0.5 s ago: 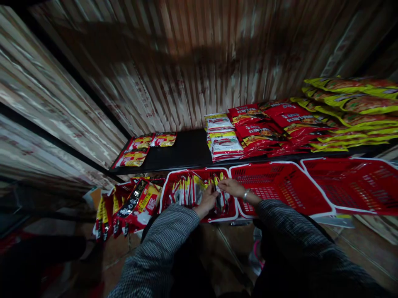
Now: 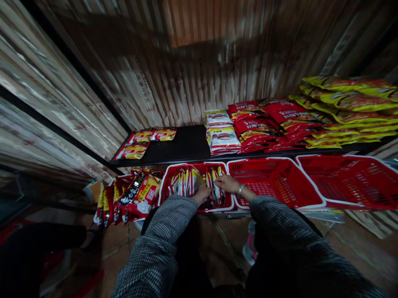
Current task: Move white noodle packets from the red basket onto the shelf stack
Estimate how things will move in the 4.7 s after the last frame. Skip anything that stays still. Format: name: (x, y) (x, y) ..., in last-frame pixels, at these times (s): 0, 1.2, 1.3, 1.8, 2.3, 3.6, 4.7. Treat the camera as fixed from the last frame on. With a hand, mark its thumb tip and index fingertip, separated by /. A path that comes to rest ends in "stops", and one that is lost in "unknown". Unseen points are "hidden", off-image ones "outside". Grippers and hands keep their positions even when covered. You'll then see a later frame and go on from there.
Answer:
white noodle packet: (216, 187) (214, 176) (215, 175) (214, 173) (209, 179) (234, 197) (226, 174)
right hand: (216, 183)/(216, 189) (227, 156)/(226, 160) (227, 155)/(227, 160) (228, 153)/(226, 160) (210, 169)/(207, 164) (228, 168)/(227, 167) (240, 164)/(236, 166)

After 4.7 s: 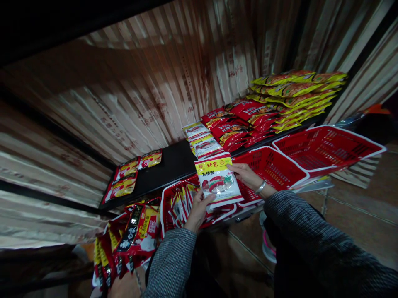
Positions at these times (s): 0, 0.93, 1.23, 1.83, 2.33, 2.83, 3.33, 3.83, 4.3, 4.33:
left hand: (215, 194)/(210, 185) (222, 195)/(222, 191) (220, 193)/(220, 189) (211, 189)/(210, 184) (217, 189)/(213, 183) (220, 187)/(216, 182) (224, 187)/(220, 181) (220, 185)/(216, 180) (216, 185)/(214, 181) (216, 186)/(215, 182)

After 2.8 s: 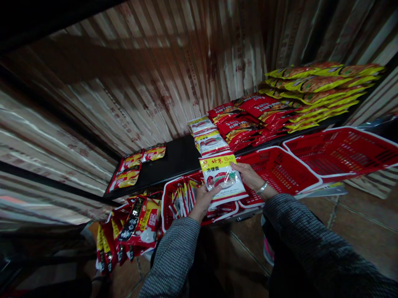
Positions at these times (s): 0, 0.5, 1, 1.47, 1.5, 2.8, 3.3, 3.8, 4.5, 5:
white noodle packet: (223, 177) (225, 178) (220, 174) (224, 173) (224, 174) (210, 140) stops
left hand: (222, 187)/(218, 181) (226, 187)/(223, 180) (222, 185)/(219, 179) (219, 184)/(217, 179) (219, 185)/(217, 180) (204, 148)/(198, 144) unknown
right hand: (230, 164)/(226, 168) (232, 162)/(228, 165) (228, 171)/(225, 171) (230, 168)/(226, 170) (230, 168)/(226, 170) (222, 143)/(221, 140) (222, 142)/(228, 140) (223, 146)/(226, 140) (220, 148)/(220, 142) (220, 150)/(220, 155)

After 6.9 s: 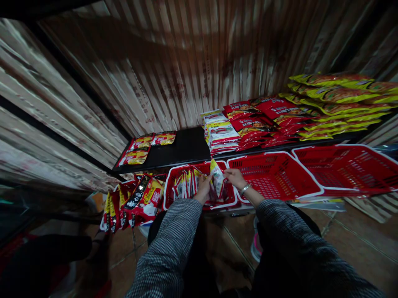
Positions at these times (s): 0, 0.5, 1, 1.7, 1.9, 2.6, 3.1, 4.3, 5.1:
white noodle packet: (216, 177) (210, 174) (219, 177) (227, 174) (230, 173) (235, 185) (237, 187) (220, 169) (217, 165)
right hand: (223, 175)/(220, 176) (216, 171)/(214, 167) (227, 159)/(227, 164) (234, 154)/(235, 159) (236, 152)/(237, 158) (228, 162)/(228, 167) (233, 160)/(232, 162) (233, 160)/(231, 163) (230, 160)/(229, 163)

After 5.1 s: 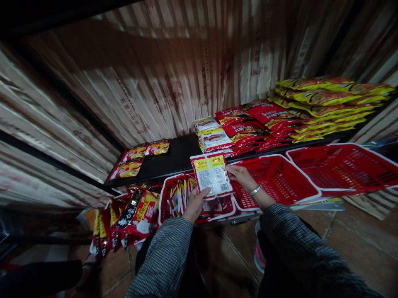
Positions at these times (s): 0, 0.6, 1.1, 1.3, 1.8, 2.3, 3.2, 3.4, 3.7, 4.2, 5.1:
white noodle packet: (211, 175) (209, 172) (207, 171) (207, 171) (208, 172) (201, 180) (207, 185) (207, 189) (202, 209) (188, 202) (178, 154)
left hand: (211, 188)/(209, 183) (209, 186)/(207, 182) (208, 184)/(206, 179) (208, 184)/(205, 179) (211, 183)/(209, 177) (201, 184)/(201, 180) (208, 195)/(205, 187) (208, 198)/(204, 189) (200, 206)/(195, 199) (195, 211)/(188, 195) (184, 171)/(183, 161)
right hand: (225, 168)/(225, 171) (224, 171)/(223, 173) (223, 173)/(222, 175) (223, 173)/(221, 175) (219, 178)/(216, 176) (218, 178)/(216, 169) (221, 189)/(218, 185) (218, 192)/(218, 189) (211, 198)/(211, 197) (204, 201)/(202, 193) (193, 167)/(193, 159)

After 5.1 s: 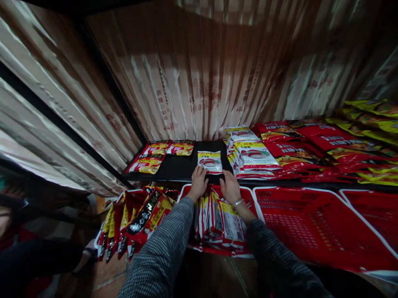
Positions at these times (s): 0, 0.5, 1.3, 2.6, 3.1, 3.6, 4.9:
white noodle packet: (210, 162) (210, 152) (214, 147) (218, 152) stops
white noodle packet: (231, 222) (231, 222) (231, 222) (233, 218) (241, 218) (249, 208) (253, 238)
left hand: (207, 180)/(208, 169) (210, 170)/(213, 163) (212, 164)/(213, 157) (233, 222)/(230, 209) (239, 211)/(237, 209) (232, 201)/(229, 202) (240, 247)/(241, 233)
right hand: (219, 178)/(220, 169) (213, 169)/(214, 163) (215, 164)/(218, 157) unknown

